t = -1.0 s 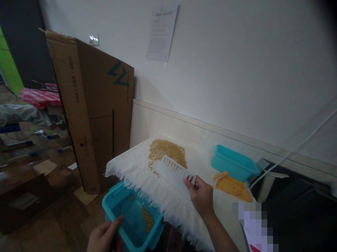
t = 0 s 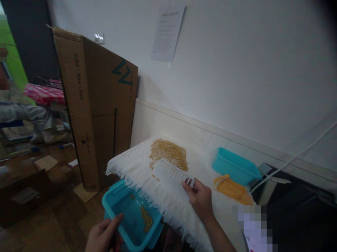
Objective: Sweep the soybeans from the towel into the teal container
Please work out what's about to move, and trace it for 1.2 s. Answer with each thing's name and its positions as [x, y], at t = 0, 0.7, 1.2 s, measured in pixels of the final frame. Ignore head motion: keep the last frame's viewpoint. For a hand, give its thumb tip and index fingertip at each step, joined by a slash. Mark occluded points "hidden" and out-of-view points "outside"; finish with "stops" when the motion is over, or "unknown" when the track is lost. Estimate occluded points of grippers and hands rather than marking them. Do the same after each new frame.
white slotted plastic scraper: [174, 178] [171, 178] [167, 185]
right hand: [184, 183]/[186, 189] [181, 185]/[180, 187] [177, 194]/[174, 192]

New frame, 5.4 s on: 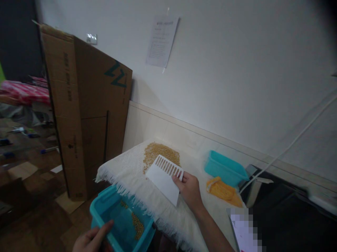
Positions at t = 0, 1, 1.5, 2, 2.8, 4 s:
white slotted plastic scraper: [165, 178] [178, 178] [169, 172] [166, 172] [163, 176] [155, 172]
right hand: [174, 176]/[172, 174] [186, 178]/[185, 179] [177, 175]/[176, 174] [174, 176]/[173, 177] [172, 180]/[171, 181] [164, 175]/[163, 176]

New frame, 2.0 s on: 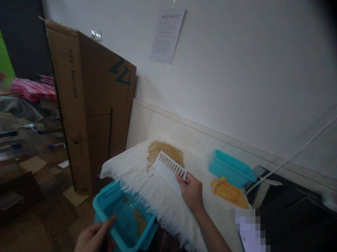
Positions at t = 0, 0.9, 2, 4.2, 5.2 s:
white slotted plastic scraper: [170, 171] [167, 174] [158, 170] [162, 174] [172, 178]
right hand: [178, 175]/[177, 176] [175, 179]/[174, 179] [168, 173]/[166, 174] [169, 182]/[169, 187] [182, 183]/[180, 182]

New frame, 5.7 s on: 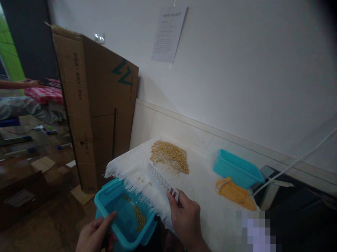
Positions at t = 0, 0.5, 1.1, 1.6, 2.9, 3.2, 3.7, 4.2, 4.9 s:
white slotted plastic scraper: [163, 182] [152, 185] [167, 166] [166, 168] [160, 174] [156, 178] [169, 167] [165, 165] [162, 168]
right hand: [171, 193]/[167, 195] [162, 197]/[158, 196] [176, 173]/[174, 174] [175, 175]/[173, 174] [171, 180]/[169, 179] [168, 182]/[167, 183] [177, 175]/[176, 173] [174, 172]/[173, 174] [172, 174]/[170, 174]

